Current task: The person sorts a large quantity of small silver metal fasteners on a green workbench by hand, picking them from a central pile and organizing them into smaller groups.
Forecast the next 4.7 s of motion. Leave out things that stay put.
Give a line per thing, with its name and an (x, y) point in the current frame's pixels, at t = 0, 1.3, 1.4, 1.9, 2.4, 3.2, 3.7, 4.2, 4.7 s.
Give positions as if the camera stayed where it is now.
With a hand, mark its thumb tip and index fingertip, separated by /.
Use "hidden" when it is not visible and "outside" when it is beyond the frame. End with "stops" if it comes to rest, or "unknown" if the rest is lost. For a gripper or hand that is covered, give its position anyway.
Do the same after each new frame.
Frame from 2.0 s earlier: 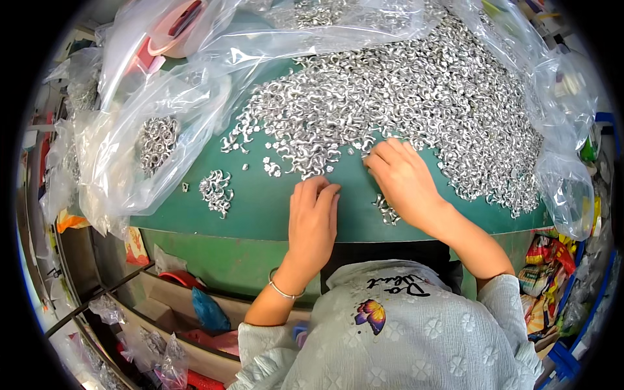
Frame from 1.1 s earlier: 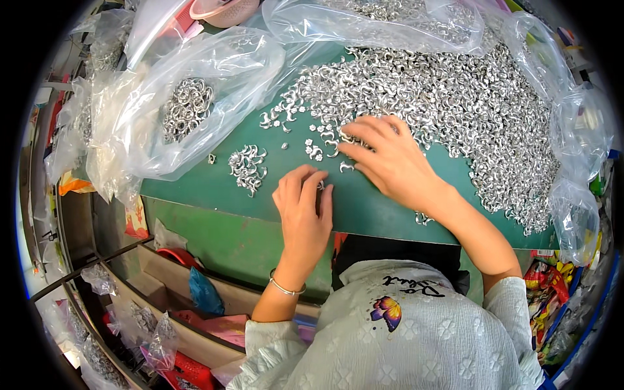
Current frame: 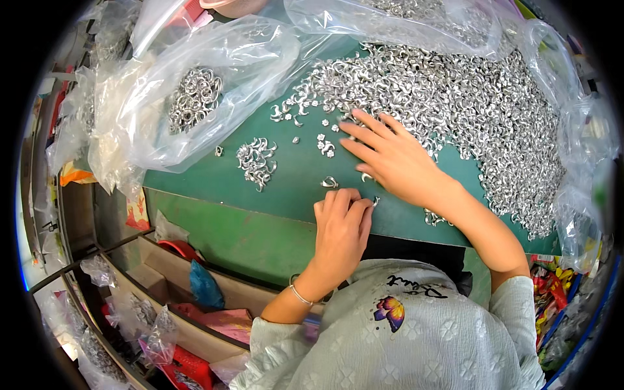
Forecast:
silver half-ring fastener: (376, 201) (393, 209) (394, 210) (390, 211) (413, 211) stops
left hand: (368, 211)/(370, 203) (384, 220)/(388, 214) (384, 220)/(388, 214) (384, 217)/(386, 199) (398, 208)/(408, 191) (390, 188)/(400, 170) (405, 190)/(410, 183) (411, 212)/(424, 195) (406, 187)/(417, 172)
right hand: (359, 167)/(348, 144) (424, 152)/(422, 143) (407, 157)/(407, 144) (423, 202)/(423, 195) (410, 173)/(410, 165) (444, 156)/(446, 150) (427, 162)/(423, 153) (426, 164)/(430, 159) (462, 173)/(465, 170)

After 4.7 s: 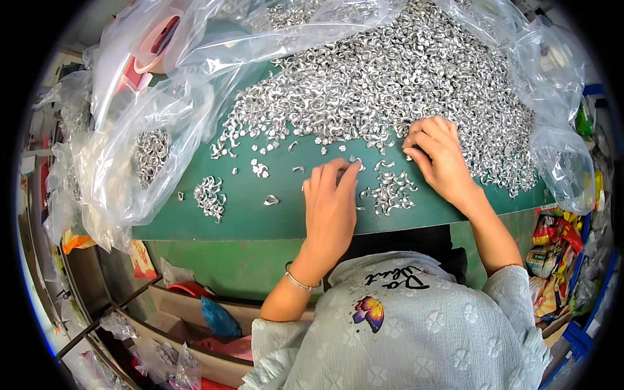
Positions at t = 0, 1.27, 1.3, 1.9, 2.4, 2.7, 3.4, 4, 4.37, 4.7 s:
left hand: (351, 184)/(356, 166) (361, 182)/(372, 165) (360, 180)/(371, 163) (356, 170)/(360, 152) (334, 162)/(335, 147) (327, 149)/(342, 126) (281, 166)/(280, 142) (288, 171)/(303, 143) (265, 175)/(273, 156) (280, 177)/(280, 157)
right hand: (409, 152)/(410, 148) (407, 171)/(405, 166) (408, 171)/(405, 168) (385, 162)/(390, 152) (400, 136)/(399, 122) (362, 157)/(354, 128) (323, 135)/(308, 115) (312, 75)/(304, 55) (331, 145)/(312, 121) (304, 133)/(286, 119)

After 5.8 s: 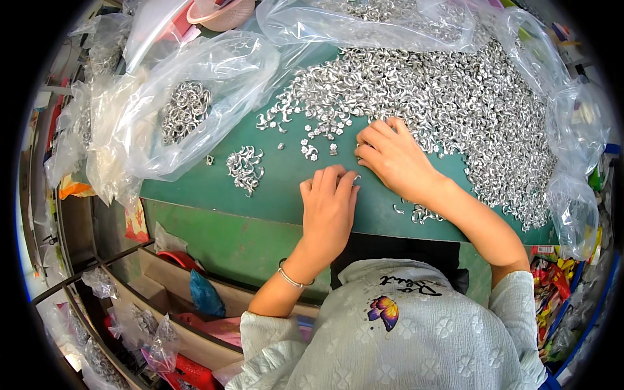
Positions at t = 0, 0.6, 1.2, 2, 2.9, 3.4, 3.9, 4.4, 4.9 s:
silver ring-shaped fastener: (317, 184) (317, 184) (291, 182) hidden hidden hidden hidden hidden hidden
silver curved fastener with stud: (356, 176) (341, 178) (341, 178) (335, 177) (352, 186) (352, 186) (352, 188) hidden hidden
left hand: (353, 190)/(353, 174) (303, 194)/(297, 173) (296, 191)/(279, 169) (352, 189)/(350, 168) (316, 158)/(307, 145) (344, 175)/(344, 158) (360, 200)/(353, 169) (356, 203)/(358, 187) (343, 211)/(350, 195)
right hand: (366, 162)/(367, 157) (371, 162)/(369, 148) (378, 162)/(373, 147) (359, 134)/(349, 107) (344, 132)/(343, 125) (362, 131)/(353, 107) (366, 192)/(362, 179) (376, 153)/(364, 129) (365, 155)/(355, 129)

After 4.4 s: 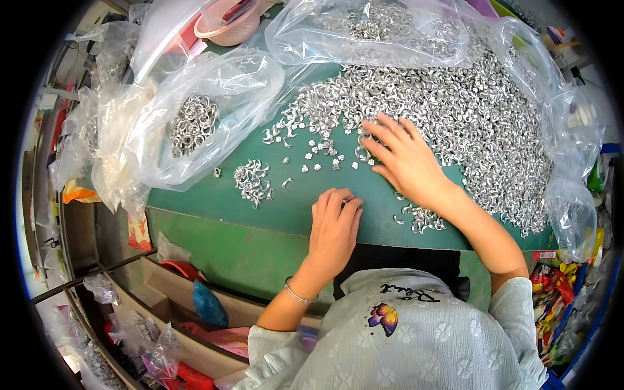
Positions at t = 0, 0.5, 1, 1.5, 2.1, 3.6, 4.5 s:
left hand: (358, 214)/(360, 199) (345, 221)/(352, 206) (343, 168)/(349, 150) (338, 173)/(340, 166) (346, 206)/(347, 189) (360, 213)/(361, 202) (360, 211)/(366, 199)
right hand: (377, 166)/(365, 142) (366, 168)/(357, 143) (383, 129)/(382, 119) (378, 172)/(381, 165) (372, 178)/(377, 170) (382, 131)/(390, 129) (381, 150)/(384, 143)

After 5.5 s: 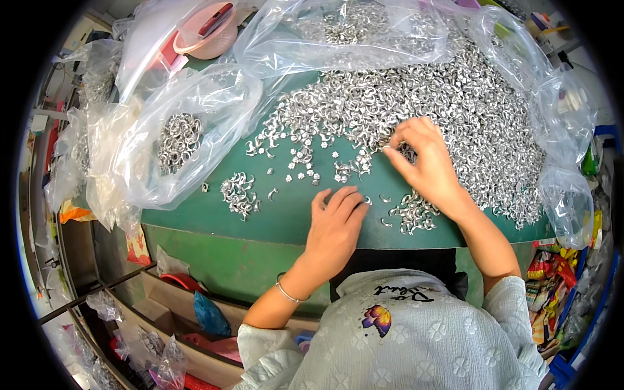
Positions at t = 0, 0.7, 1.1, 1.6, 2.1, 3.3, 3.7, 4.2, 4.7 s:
left hand: (357, 217)/(365, 208) (364, 215)/(376, 197) (352, 223)/(360, 206) (370, 151)/(374, 132) (335, 152)/(337, 142) (328, 152)/(332, 143) (319, 135)/(323, 132) (323, 174)/(325, 166) (345, 212)/(355, 195)
right hand: (388, 151)/(396, 148) (387, 202)/(385, 193) (387, 137)/(390, 112) (404, 141)/(402, 125) (393, 141)/(396, 137) (374, 135)/(374, 129) (372, 133)/(373, 129) (358, 195)/(352, 187) (339, 147)/(336, 139)

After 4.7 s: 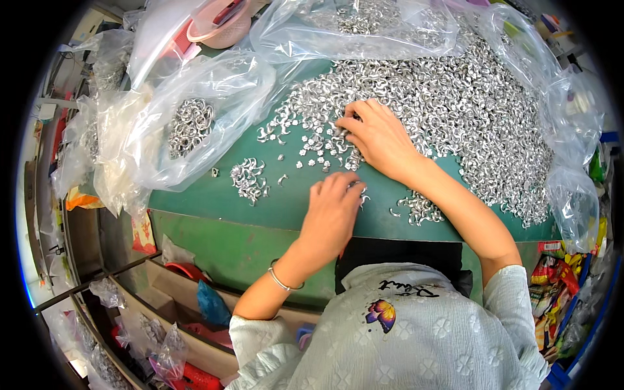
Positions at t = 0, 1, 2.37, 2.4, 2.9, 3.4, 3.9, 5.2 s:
left hand: (353, 202)/(364, 185) (333, 146)/(333, 139) (336, 173)/(342, 156) (333, 165)/(338, 148) (337, 142)/(336, 135) (354, 194)/(358, 176) (350, 169)/(358, 154) (358, 193)/(364, 178)
right hand: (350, 137)/(346, 129) (385, 124)/(389, 120) (352, 138)/(358, 128) (349, 138)/(356, 128) (370, 186)/(370, 179) (362, 161)/(357, 148) (411, 106)/(412, 102) (384, 151)/(379, 135)

